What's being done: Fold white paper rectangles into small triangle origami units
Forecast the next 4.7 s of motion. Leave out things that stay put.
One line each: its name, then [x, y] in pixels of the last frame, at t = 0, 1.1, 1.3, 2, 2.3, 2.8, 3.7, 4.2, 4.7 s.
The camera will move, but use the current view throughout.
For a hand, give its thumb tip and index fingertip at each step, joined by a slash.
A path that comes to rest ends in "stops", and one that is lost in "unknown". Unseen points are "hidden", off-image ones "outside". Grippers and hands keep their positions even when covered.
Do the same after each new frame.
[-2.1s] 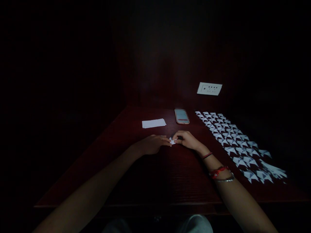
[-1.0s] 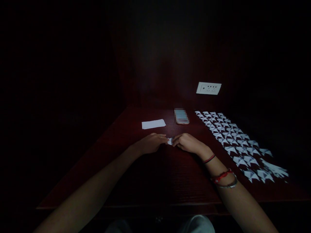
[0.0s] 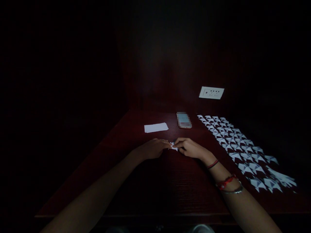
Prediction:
left hand: [162, 149]/[174, 148] [164, 151]/[174, 149] [166, 151]/[175, 149] [170, 152]/[176, 150] [170, 152]/[176, 150] [170, 152]/[177, 150] [171, 151]/[177, 149] stops
right hand: [180, 149]/[172, 148] [178, 143]/[175, 137] [178, 144]/[175, 137] [177, 144]/[175, 143] [178, 145]/[176, 140] [181, 145]/[174, 142] [183, 147]/[178, 148] [184, 147]/[179, 148] [185, 150]/[181, 152]

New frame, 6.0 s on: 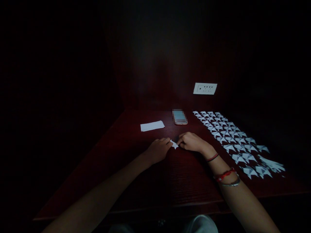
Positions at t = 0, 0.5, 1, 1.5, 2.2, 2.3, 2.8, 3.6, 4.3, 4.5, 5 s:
small folded white origami unit: [174, 145] [172, 144] [171, 145] [169, 139] [175, 141] [175, 140] [179, 142] [264, 147] [214, 114] [202, 110] [188, 112]
left hand: [168, 147]/[173, 145] [166, 145]/[171, 142] [158, 138]/[160, 137] [158, 138]/[160, 136] [158, 137]/[160, 136] [158, 137]/[160, 136] [161, 138]/[163, 137] [230, 143]/[233, 135] [188, 115]/[189, 111] [182, 112]/[183, 109] [180, 112]/[181, 109]
right hand: [182, 144]/[178, 145] [174, 147]/[172, 142] [173, 141]/[173, 133] [171, 138]/[173, 132] [177, 145]/[178, 137] [177, 144]/[179, 138] [182, 146]/[182, 141] [267, 151]/[260, 145] [214, 120]/[210, 116] [203, 113]/[200, 111] [190, 114]/[187, 112]

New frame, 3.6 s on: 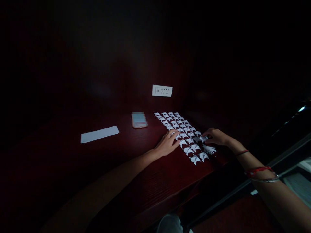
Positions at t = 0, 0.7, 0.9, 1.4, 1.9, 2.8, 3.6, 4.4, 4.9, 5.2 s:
small folded white origami unit: [204, 138] [169, 116] [161, 112] [149, 115] stops
white paper sheet: [100, 134] [100, 134] [100, 134] [100, 134] [100, 134] [98, 136] [101, 129] [124, 152] [130, 156] [136, 158]
left hand: [180, 140]/[182, 133] [146, 118]/[146, 114] [139, 116]/[140, 112] [137, 116]/[138, 113] [137, 117]/[139, 114] [85, 143]/[86, 135] [73, 134]/[76, 128] [117, 166]/[124, 157] [118, 169]/[128, 162] [116, 163]/[127, 157]
right hand: [206, 141]/[202, 137] [170, 121]/[167, 118] [162, 115]/[159, 114] [152, 117]/[149, 115] [157, 115]/[154, 113] [115, 138]/[114, 132] [110, 127]/[110, 128] [135, 144]/[136, 131] [135, 149]/[139, 144] [136, 149]/[136, 142]

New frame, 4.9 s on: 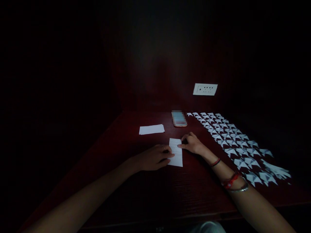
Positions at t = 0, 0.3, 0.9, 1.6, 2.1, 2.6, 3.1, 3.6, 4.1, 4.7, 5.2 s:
white paper sheet: [175, 152] [180, 154] [181, 152] [181, 157] [180, 158] stops
left hand: [170, 162]/[178, 158] [168, 156]/[175, 152] [168, 157]/[173, 150] [165, 154]/[172, 148] [165, 154]/[170, 149] [166, 154]/[170, 150] [165, 154]/[171, 148] [165, 154]/[171, 150] [166, 153]/[170, 145] [166, 147]/[168, 147] [165, 147]/[167, 149]
right hand: [179, 146]/[182, 141] [179, 146]/[179, 139] [179, 143]/[178, 133] [180, 149]/[173, 149] [179, 152]/[172, 152] [179, 152]/[172, 155] [179, 152]/[173, 155] [180, 151]/[172, 155] [181, 152]/[173, 156] [178, 153]/[172, 157] [179, 154]/[173, 158]

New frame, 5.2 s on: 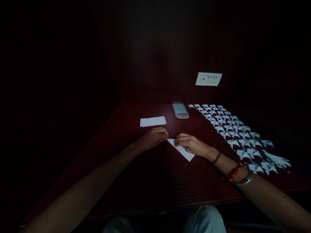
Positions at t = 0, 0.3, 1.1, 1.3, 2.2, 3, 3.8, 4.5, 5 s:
left hand: [167, 139]/[170, 140] [167, 139]/[170, 140] [160, 140]/[169, 140] [159, 140]/[170, 139] [160, 147]/[171, 143] [161, 147]/[171, 142] [170, 143]/[170, 140] [168, 137]/[170, 138] [168, 137]/[170, 138]
right hand: [182, 145]/[175, 149] [181, 144]/[176, 148] [182, 144]/[176, 148] [182, 145]/[175, 149] [181, 141]/[172, 142] [182, 142]/[179, 142] [178, 141]/[178, 142] [182, 137]/[180, 139] [180, 137]/[177, 137]

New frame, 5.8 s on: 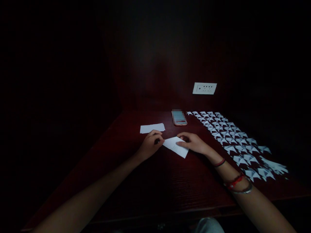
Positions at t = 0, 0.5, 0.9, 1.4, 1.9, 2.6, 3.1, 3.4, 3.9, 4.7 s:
white paper sheet: [177, 146] [176, 147] [173, 148] [173, 149] [172, 150] [173, 149] [173, 149] [173, 149] [174, 149] [170, 148]
left hand: [163, 140]/[163, 143] [167, 151]/[167, 147] [168, 154]/[171, 149] [169, 154]/[170, 150] [168, 154]/[172, 147] [168, 153]/[173, 147] [168, 153]/[173, 146] [168, 152]/[173, 147] [169, 150]/[172, 147] [168, 141]/[169, 143]
right hand: [179, 144]/[176, 139] [180, 140]/[178, 133] [178, 145]/[175, 143] [181, 151]/[173, 151] [182, 154]/[174, 153] [180, 147]/[175, 146] [180, 150]/[174, 147] [180, 148]/[174, 147] [189, 144]/[184, 146] [176, 144]/[176, 143]

